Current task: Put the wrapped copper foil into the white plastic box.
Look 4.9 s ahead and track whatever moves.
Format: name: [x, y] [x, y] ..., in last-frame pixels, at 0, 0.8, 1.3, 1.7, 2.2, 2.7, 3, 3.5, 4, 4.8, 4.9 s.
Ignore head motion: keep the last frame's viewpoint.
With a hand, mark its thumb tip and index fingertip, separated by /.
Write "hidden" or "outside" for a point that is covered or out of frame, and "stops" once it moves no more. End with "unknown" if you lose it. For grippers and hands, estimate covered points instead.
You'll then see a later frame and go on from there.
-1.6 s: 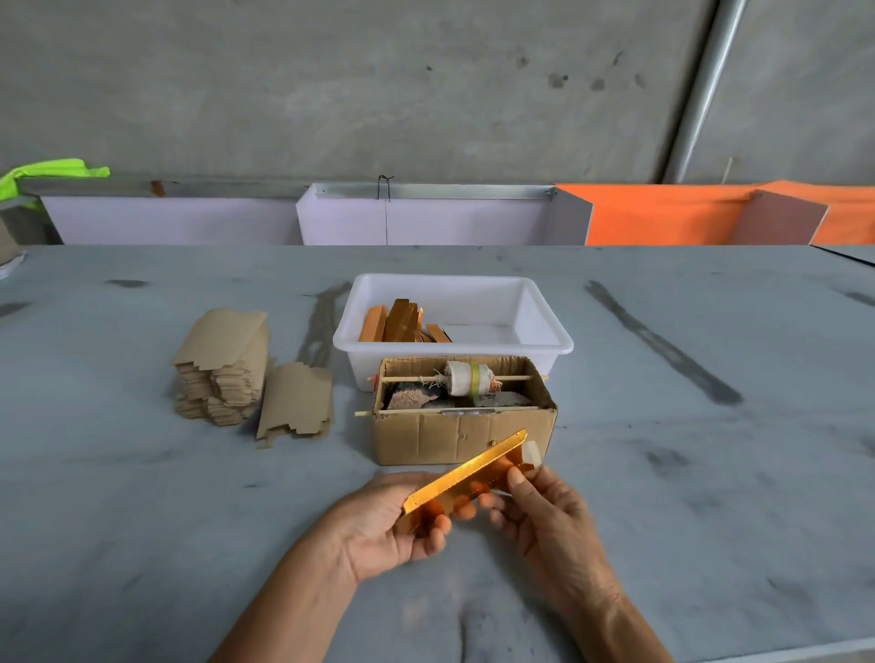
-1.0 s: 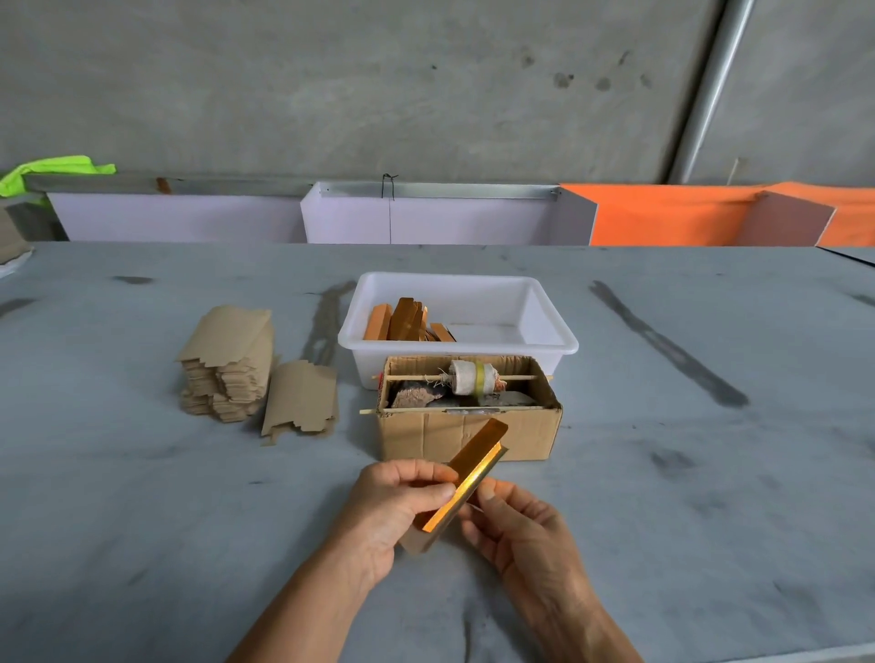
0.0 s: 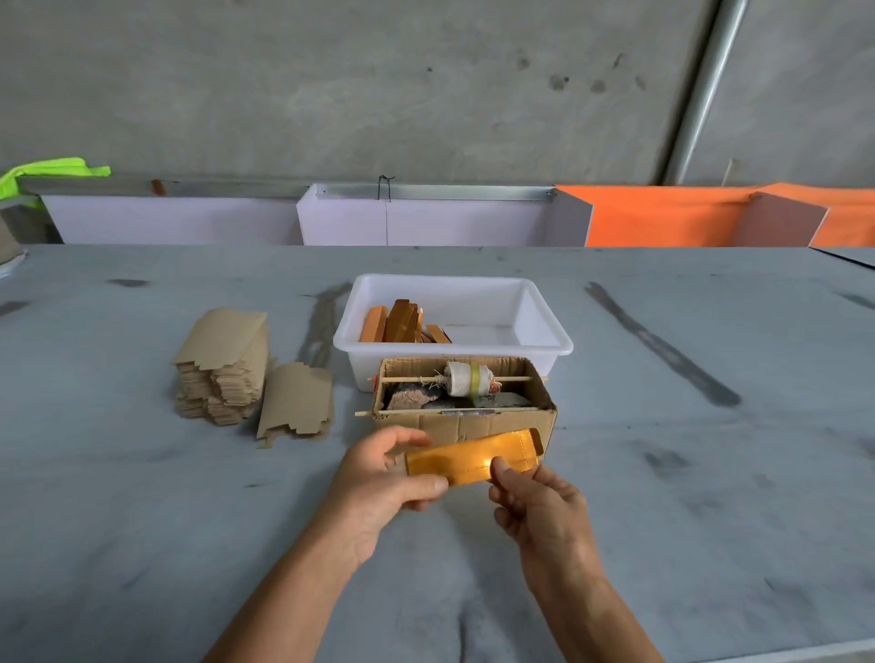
copper foil carton: [472, 458] [419, 440] [408, 438] [420, 442] [438, 439] [440, 434] [440, 435] [438, 435] [436, 435] stops
left hand: [442, 487]/[434, 443] [416, 450]/[410, 450] [407, 449]/[400, 448] [419, 453]/[409, 454] [435, 444]/[428, 446] [435, 436]/[427, 438] [435, 436]/[429, 440] [438, 437]/[430, 441] [438, 441]/[432, 442] [442, 441]/[441, 436] [438, 444]/[438, 439]
right hand: [485, 465]/[495, 471] [508, 377]/[497, 375] [483, 390]/[489, 374] [486, 388]/[500, 378] [484, 383]/[497, 370] [469, 396]/[487, 375] [474, 408]/[486, 399] [473, 420]/[485, 421] [482, 429]/[488, 430] [447, 447]/[454, 440] [444, 452]/[449, 444]

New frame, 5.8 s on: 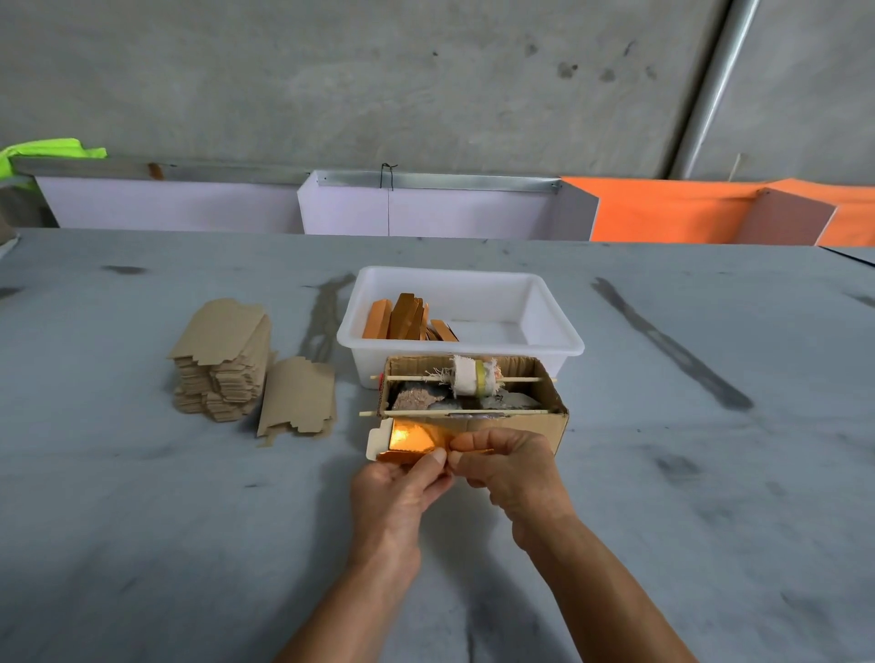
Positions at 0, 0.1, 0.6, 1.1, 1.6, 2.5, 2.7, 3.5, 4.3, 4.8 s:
copper foil carton: [432, 442] [432, 441] [425, 465] [423, 454] [435, 456] [438, 450] [454, 460] [465, 459] [461, 459] [449, 432]
left hand: [441, 452]/[446, 445] [441, 453]/[445, 445] [443, 469]/[431, 468] [431, 452]/[403, 448] [445, 451]/[420, 451] [445, 448]/[427, 450] [462, 456]/[439, 452] [467, 460]/[449, 463] [448, 465]/[434, 469] [404, 430]/[397, 434]
right hand: [447, 459]/[448, 450] [444, 462]/[450, 452] [437, 486]/[443, 468] [428, 483]/[444, 481] [426, 480]/[435, 478] [440, 474]/[444, 478] [459, 479]/[458, 483] [466, 467]/[474, 476] [468, 451]/[484, 460] [479, 408]/[478, 421]

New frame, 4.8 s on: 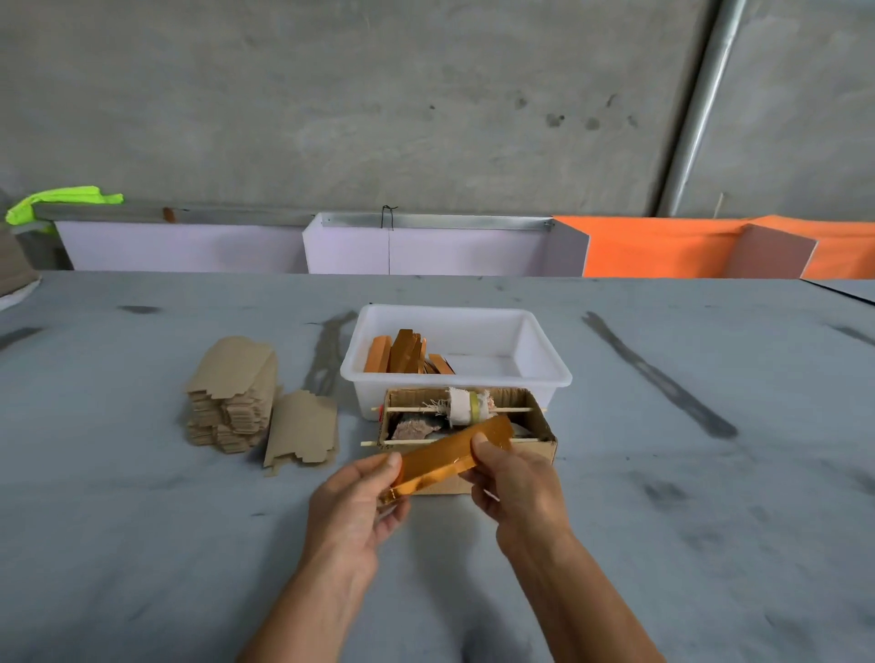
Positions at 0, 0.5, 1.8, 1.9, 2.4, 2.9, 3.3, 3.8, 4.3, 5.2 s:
copper foil carton: [444, 459] [436, 441] [454, 391] [442, 383] [411, 333] [408, 332] [402, 341] [399, 347] [397, 343] [396, 340]
left hand: [402, 458]/[396, 461] [400, 437]/[398, 442] [452, 401]/[446, 396] [443, 394]/[440, 385] [402, 342]/[397, 334] [389, 347]/[401, 339] [385, 360]/[398, 360] [389, 359]/[395, 364] [383, 363]/[394, 367] [387, 353]/[393, 364]
right hand: [472, 436]/[471, 448] [474, 403]/[472, 413] [454, 386]/[458, 388] [446, 382]/[451, 386] [426, 347]/[425, 340] [425, 344]/[418, 345] [409, 358]/[404, 356] [406, 367]/[401, 369] [406, 366]/[400, 368] [402, 359]/[394, 369]

